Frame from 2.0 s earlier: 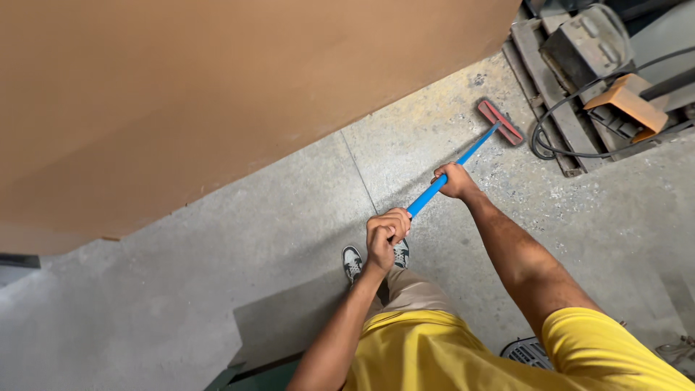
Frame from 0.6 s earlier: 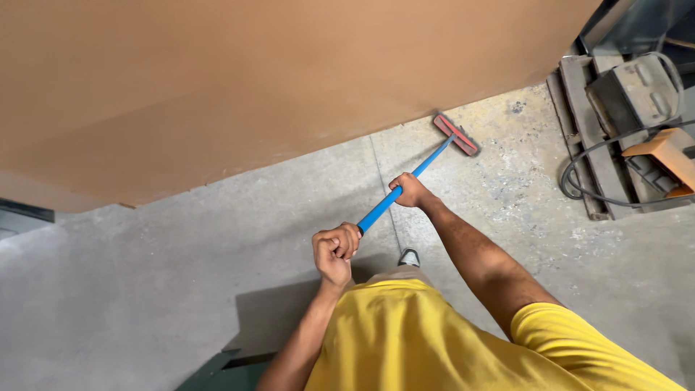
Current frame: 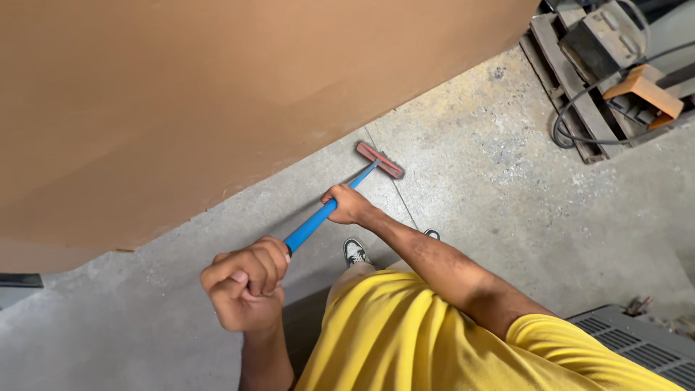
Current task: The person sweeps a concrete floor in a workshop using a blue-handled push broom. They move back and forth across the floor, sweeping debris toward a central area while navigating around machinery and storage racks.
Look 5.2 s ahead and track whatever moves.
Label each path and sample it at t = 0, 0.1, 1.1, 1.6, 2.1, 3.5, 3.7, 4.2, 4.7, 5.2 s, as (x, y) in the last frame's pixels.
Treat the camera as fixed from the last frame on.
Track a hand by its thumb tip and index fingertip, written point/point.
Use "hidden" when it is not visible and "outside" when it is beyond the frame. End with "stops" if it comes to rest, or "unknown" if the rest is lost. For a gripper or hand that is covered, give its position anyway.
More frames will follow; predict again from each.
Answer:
blue-handled push broom: (332, 205) (338, 205) (415, 251) (495, 250) (470, 251) (452, 297) (437, 292) (412, 314) (485, 317) (439, 291)
left hand: (246, 274)/(254, 296) (249, 277)/(257, 298) (425, 355)/(413, 361) (447, 296)/(445, 309) (414, 253)/(413, 277) (397, 308)/(390, 336) (381, 301)/(378, 338) (419, 389)/outside outside (387, 294)/(373, 321)
right hand: (338, 211)/(341, 207) (341, 213)/(345, 210) (383, 249)/(389, 251) (470, 247)/(463, 240) (456, 243)/(458, 248) (438, 276)/(444, 283) (417, 268)/(421, 274) (384, 276)/(397, 284) (456, 279)/(461, 293) (432, 277)/(438, 279)

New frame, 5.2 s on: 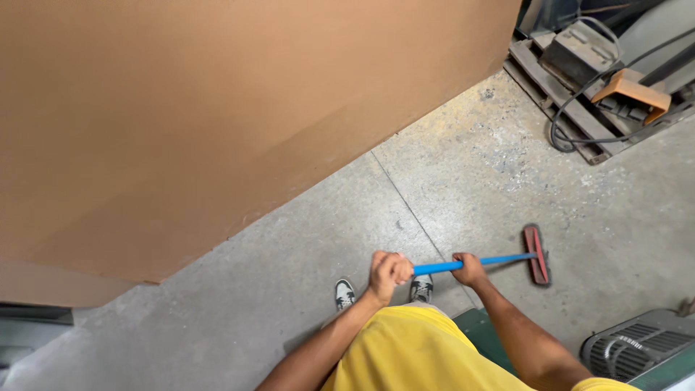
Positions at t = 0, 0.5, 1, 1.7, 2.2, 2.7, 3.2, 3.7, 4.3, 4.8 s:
blue-handled push broom: (457, 265) (345, 238) (383, 255) (445, 259) (334, 255) (329, 258) (330, 229) (229, 251) (270, 244) (248, 256)
left hand: (403, 254)/(392, 282) (265, 193)/(257, 236) (303, 237)/(299, 280) (378, 249)/(388, 271) (278, 229)/(291, 264) (224, 298)/(256, 314) (268, 278)/(287, 289) (124, 287)/(149, 311) (149, 314)/(177, 323) (146, 313)/(165, 321)
right hand: (451, 265)/(457, 266) (349, 239)/(353, 241) (380, 252)/(384, 259) (438, 258)/(441, 262) (333, 248)/(341, 254) (342, 252)/(345, 253) (343, 226)/(344, 223) (256, 250)/(255, 249) (298, 241)/(298, 239) (275, 255)/(275, 249)

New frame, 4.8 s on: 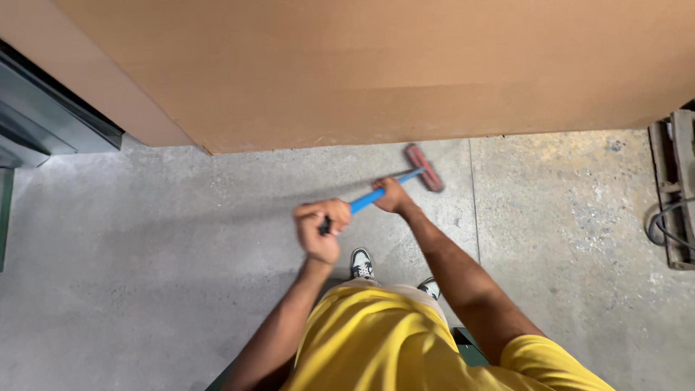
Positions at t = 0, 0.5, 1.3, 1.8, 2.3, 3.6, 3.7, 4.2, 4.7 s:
blue-handled push broom: (379, 193) (382, 218) (482, 270) (487, 240) (490, 286) (429, 267) (442, 276) (438, 244) (449, 273)
left hand: (323, 210)/(333, 226) (292, 253)/(301, 276) (450, 247)/(441, 271) (556, 236)/(524, 271) (456, 272)/(446, 295) (367, 237)/(357, 260) (385, 251)/(374, 272) (444, 207)/(416, 236) (451, 275)/(421, 304)
right hand: (372, 199)/(373, 193) (373, 219)/(369, 216) (455, 259)/(455, 264) (437, 224)/(445, 232) (464, 282)/(464, 284) (415, 260)/(415, 262) (430, 271)/(430, 273) (412, 230)/(413, 238) (416, 251)/(420, 260)

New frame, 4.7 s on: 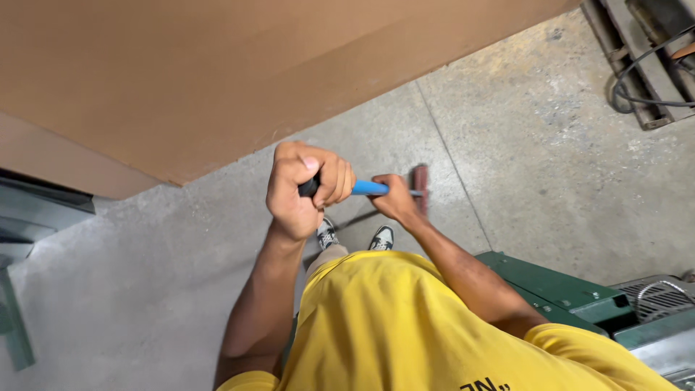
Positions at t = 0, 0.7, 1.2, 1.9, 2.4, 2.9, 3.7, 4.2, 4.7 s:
blue-handled push broom: (382, 189) (352, 206) (224, 159) (323, 223) (241, 163) (252, 177) (92, 211) (189, 190) (175, 186)
left hand: (318, 163)/(317, 206) (263, 194)/(266, 219) (79, 98)/(92, 135) (225, 212)/(229, 234) (101, 92)/(115, 137) (88, 176)/(108, 207) outside (40, 233)/(66, 251) (15, 216)/(40, 236)
right hand: (371, 192)/(377, 197) (362, 206)/(365, 211) (252, 166)/(257, 167) (342, 229)/(343, 231) (258, 174)/(265, 179) (277, 188)/(281, 192) (159, 216)/(161, 218) (238, 190)/(242, 188) (214, 190)/(215, 191)

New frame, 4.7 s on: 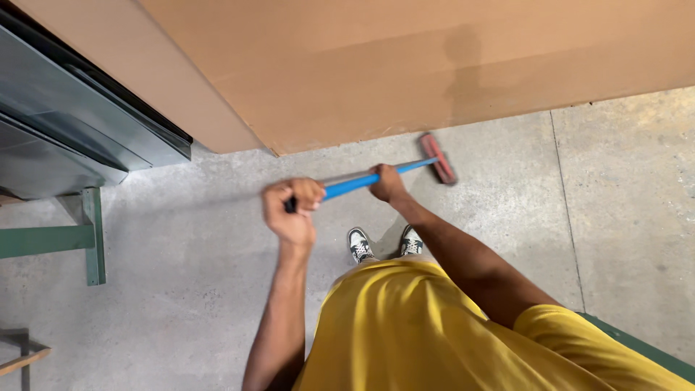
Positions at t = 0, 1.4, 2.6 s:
blue-handled push broom: (374, 178) (289, 203) (273, 214)
left hand: (287, 187)/(297, 211) (158, 249)/(182, 267) (126, 233)/(143, 254)
right hand: (371, 183)/(370, 183) (307, 209)/(307, 205) (288, 220)/(292, 221)

